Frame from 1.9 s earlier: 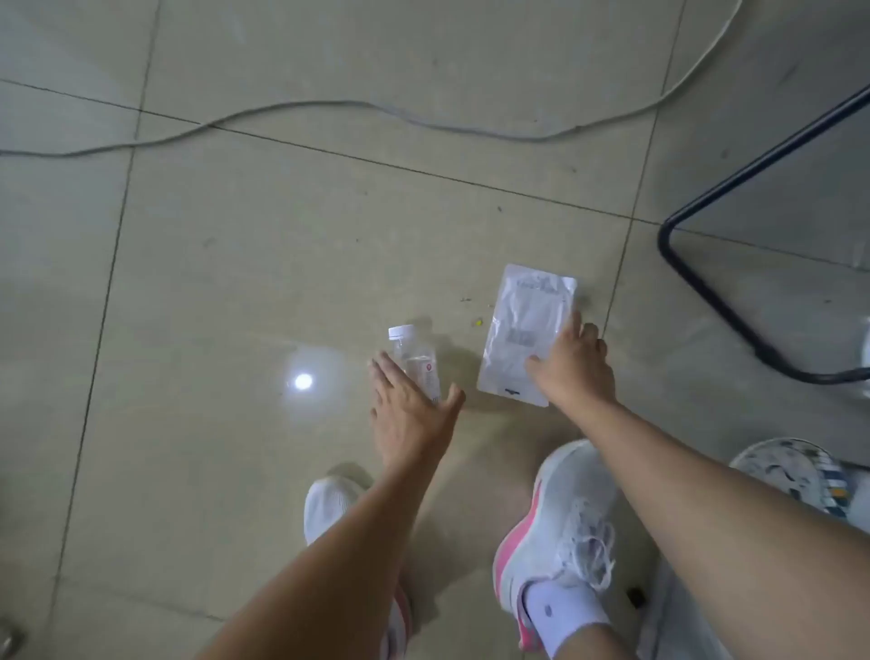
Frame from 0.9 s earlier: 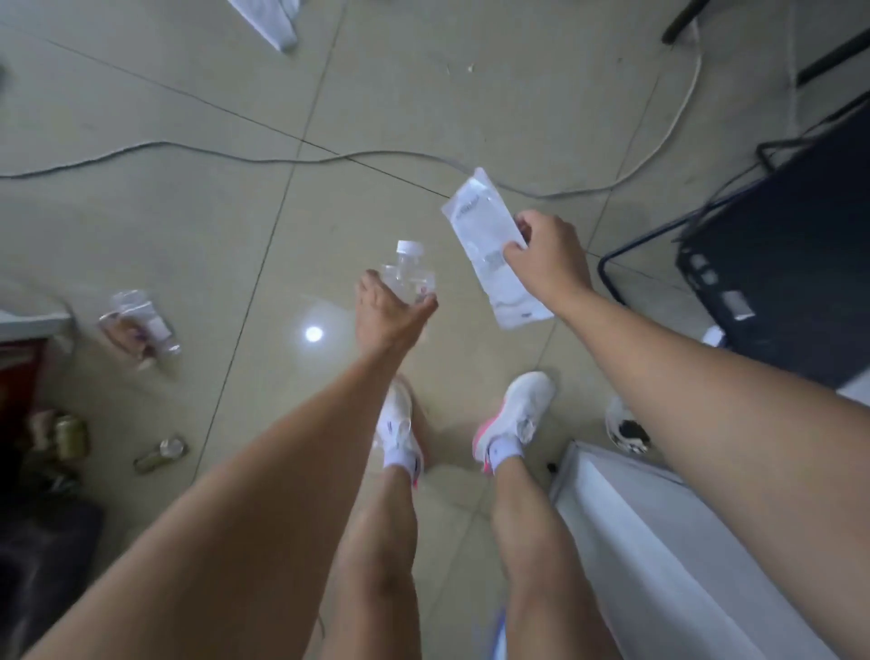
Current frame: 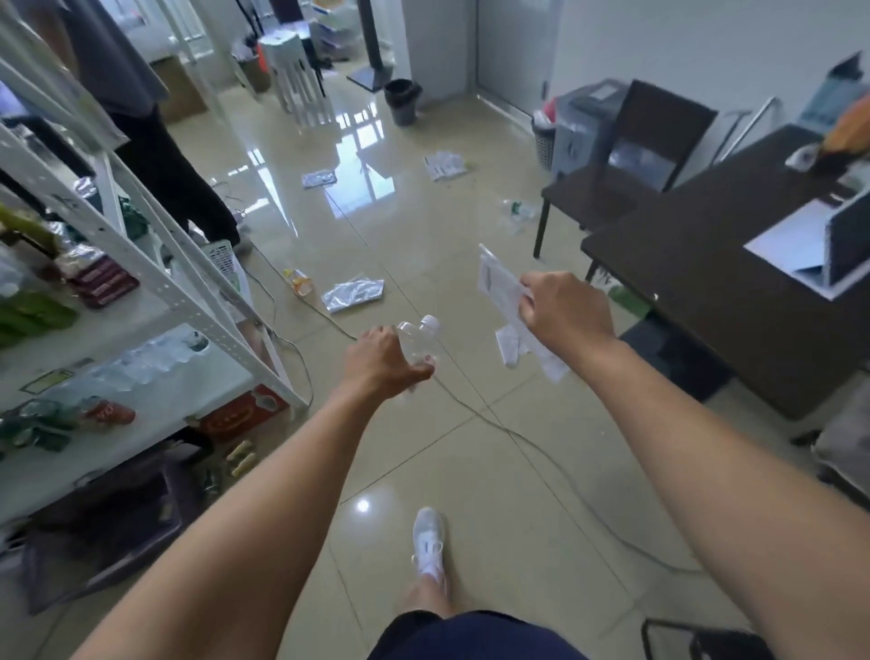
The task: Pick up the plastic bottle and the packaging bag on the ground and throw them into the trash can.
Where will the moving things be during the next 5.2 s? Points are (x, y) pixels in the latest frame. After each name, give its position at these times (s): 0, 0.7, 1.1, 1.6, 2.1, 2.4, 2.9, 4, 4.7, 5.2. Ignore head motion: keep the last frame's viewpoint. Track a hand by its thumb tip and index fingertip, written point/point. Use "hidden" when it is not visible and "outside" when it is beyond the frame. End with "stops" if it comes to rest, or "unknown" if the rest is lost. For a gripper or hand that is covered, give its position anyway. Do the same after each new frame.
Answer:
small clear bottle with white cap: (416, 347) (371, 181) (384, 114) (359, 44) outside outside outside (382, 33) (392, 77) (381, 5)
white glossy packaging pouch: (517, 308) (426, 124) (440, 53) outside outside outside outside (394, 20) (398, 64) (384, 4)
left hand: (433, 359)/(397, 342) (381, 184)/(364, 184) (393, 118)/(376, 116) (366, 45)/(351, 47) outside/(343, 0) outside outside (384, 32)/(377, 34) (398, 77)/(387, 77) (384, 6)/(380, 3)
right hand: (531, 292)/(539, 306) (441, 126)/(443, 125) (451, 62)/(455, 56) outside outside outside outside (405, 26)/(405, 28) (406, 67)/(406, 70) outside

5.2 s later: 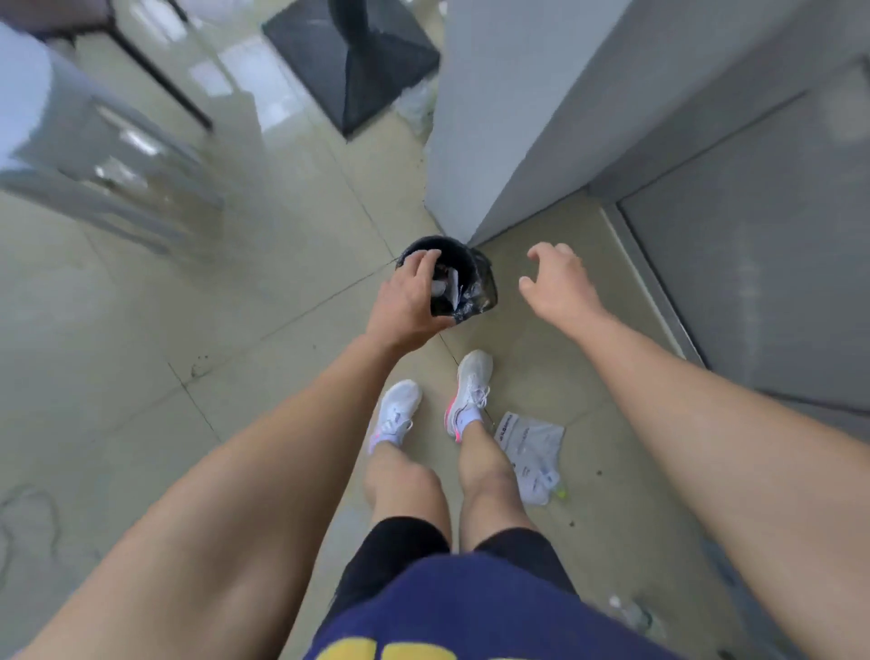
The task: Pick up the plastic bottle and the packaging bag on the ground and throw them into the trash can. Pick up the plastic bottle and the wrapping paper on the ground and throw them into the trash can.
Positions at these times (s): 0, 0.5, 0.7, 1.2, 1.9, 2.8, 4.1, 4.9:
left hand: (456, 319)/(434, 250) (781, 590)/outside outside outside outside outside outside outside
right hand: (524, 277)/(531, 256) outside outside outside outside outside outside outside

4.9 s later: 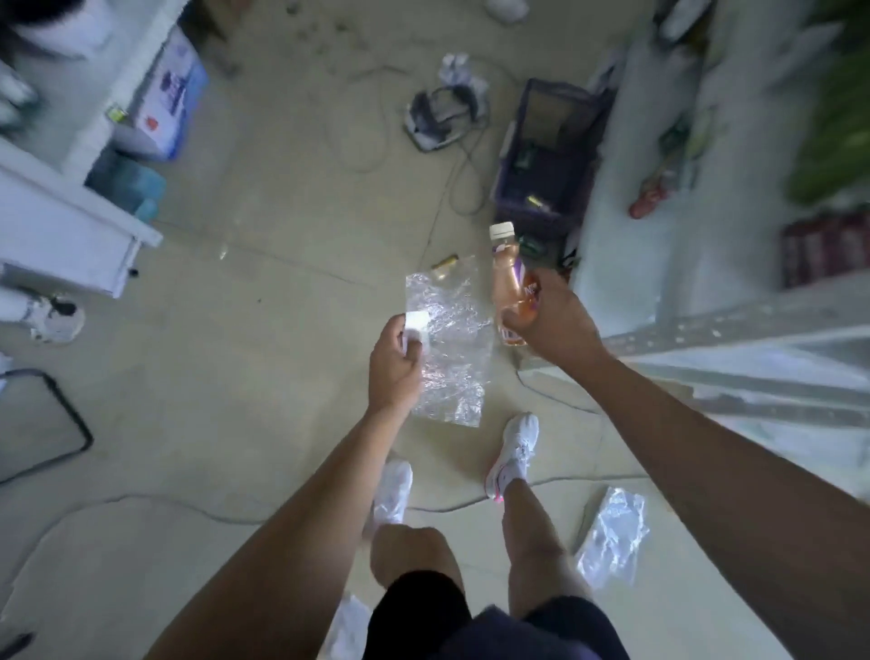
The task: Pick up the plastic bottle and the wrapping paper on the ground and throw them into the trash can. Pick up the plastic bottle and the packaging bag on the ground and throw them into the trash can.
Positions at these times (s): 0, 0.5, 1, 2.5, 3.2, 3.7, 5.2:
slim orange bottle with white cap: (510, 283) outside outside outside outside outside hidden
clear plastic wrapper: (449, 343) (760, 651) outside outside outside outside outside
left hand: (413, 337)/(409, 325) (732, 604)/(793, 642) outside outside outside outside outside
right hand: (504, 314)/(528, 285) outside outside outside outside outside outside

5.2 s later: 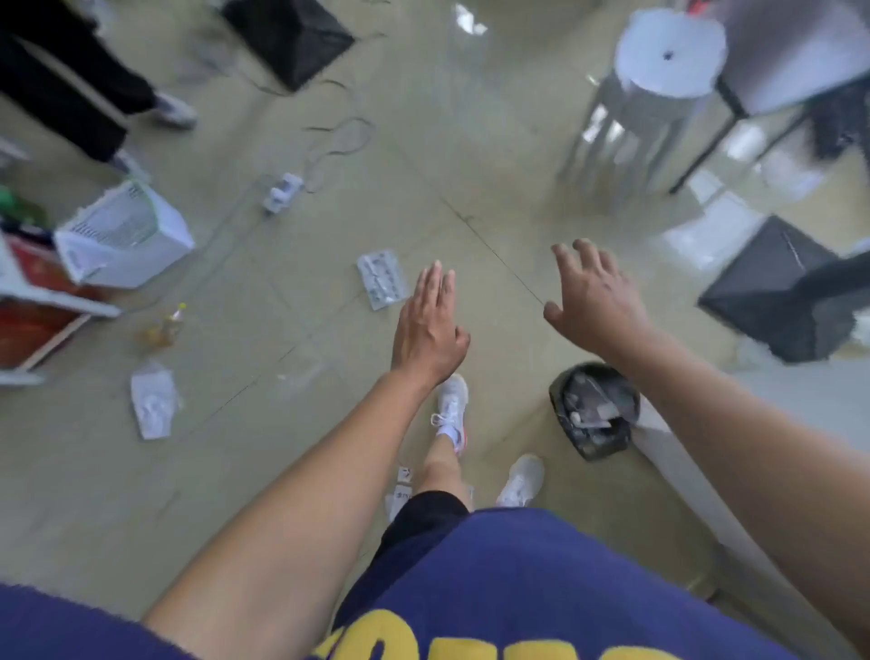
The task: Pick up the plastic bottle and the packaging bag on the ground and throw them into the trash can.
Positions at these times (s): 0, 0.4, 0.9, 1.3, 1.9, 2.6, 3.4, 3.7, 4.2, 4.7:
white plastic bag with grey lettering: (154, 401) (154, 401) (154, 401) (154, 401) (154, 401) (154, 401) (155, 387) (113, 385) outside outside
bottle with yellow cap and label: (166, 327) (166, 327) (166, 327) (166, 327) (166, 327) (166, 327) (150, 334) (110, 335) outside outside
left hand: (455, 328)/(442, 272) (174, 376)/(125, 348) outside outside outside (123, 401)/(110, 402) (135, 402)/(135, 405) (99, 392)/(98, 394) outside outside
right hand: (548, 303)/(562, 245) (239, 294)/(212, 246) (7, 299)/outside outside outside (139, 332)/(130, 321) (161, 327)/(158, 320) (112, 328)/(111, 321) outside outside

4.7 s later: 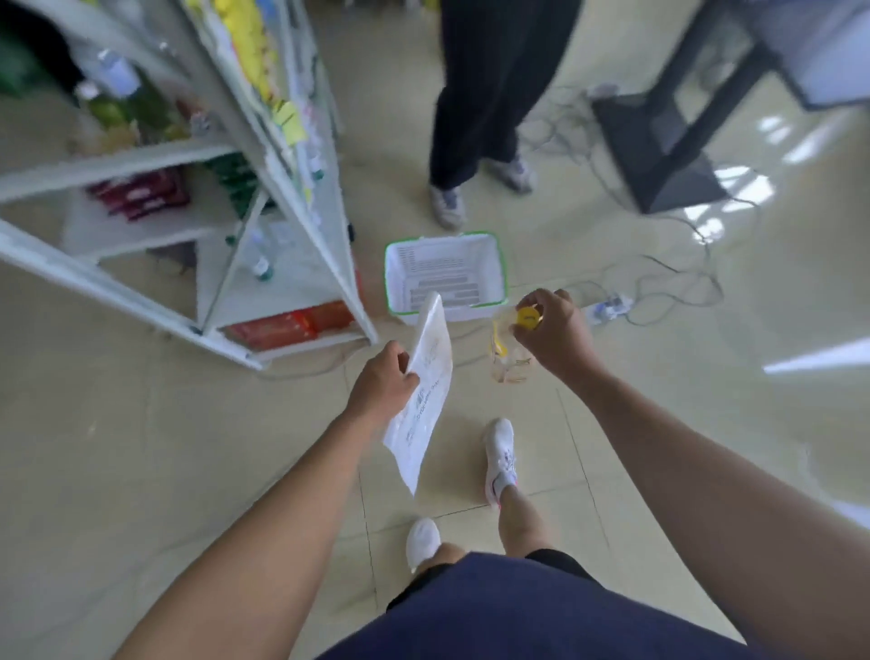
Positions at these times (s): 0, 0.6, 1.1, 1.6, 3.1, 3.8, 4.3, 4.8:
white plastic bag with grey lettering: (423, 392) (848, 652) outside outside outside outside outside outside
bottle with yellow cap and label: (513, 347) outside outside outside outside outside outside outside
left hand: (411, 377)/(404, 368) outside outside outside outside outside outside outside
right hand: (520, 333)/(521, 313) outside outside outside outside outside outside outside

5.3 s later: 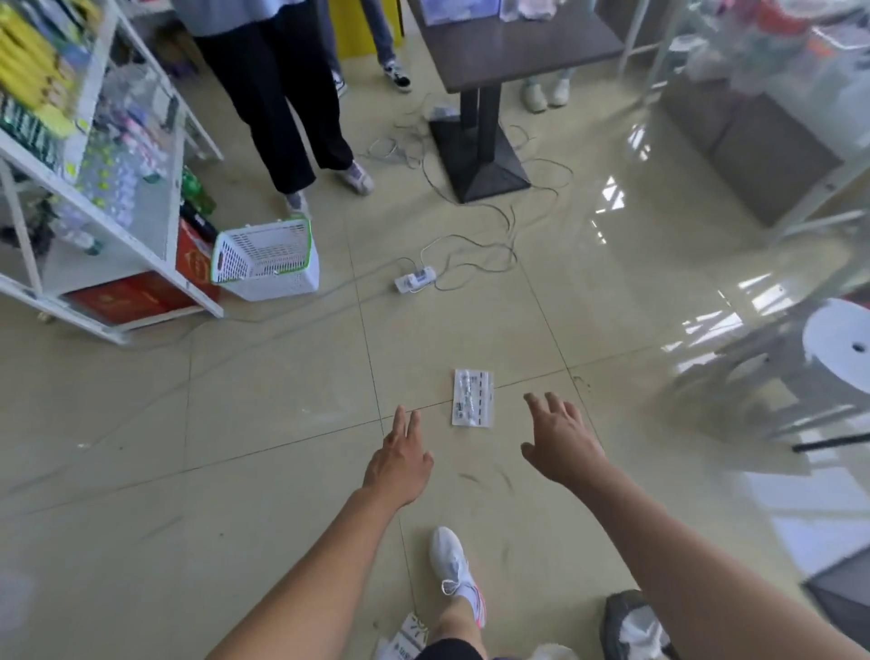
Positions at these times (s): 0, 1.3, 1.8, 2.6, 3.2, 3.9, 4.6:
white packaging bag with black print: (473, 397) (473, 397) (471, 393) (486, 375) (543, 416) (625, 618) (666, 637)
clear ribbed unlabelled bottle: (466, 399) (466, 399) (474, 393) (532, 387) (598, 504) outside outside
left hand: (427, 449)/(411, 407) (449, 397)/(446, 383) (467, 392)/(455, 381) (477, 363)/(483, 360) (544, 390)/(556, 395) (644, 592)/(661, 606) (679, 615)/(683, 626)
right hand: (530, 446)/(532, 399) (472, 394)/(480, 384) (466, 386)/(483, 389) (521, 378)/(539, 386) (579, 472)/(645, 516) outside outside

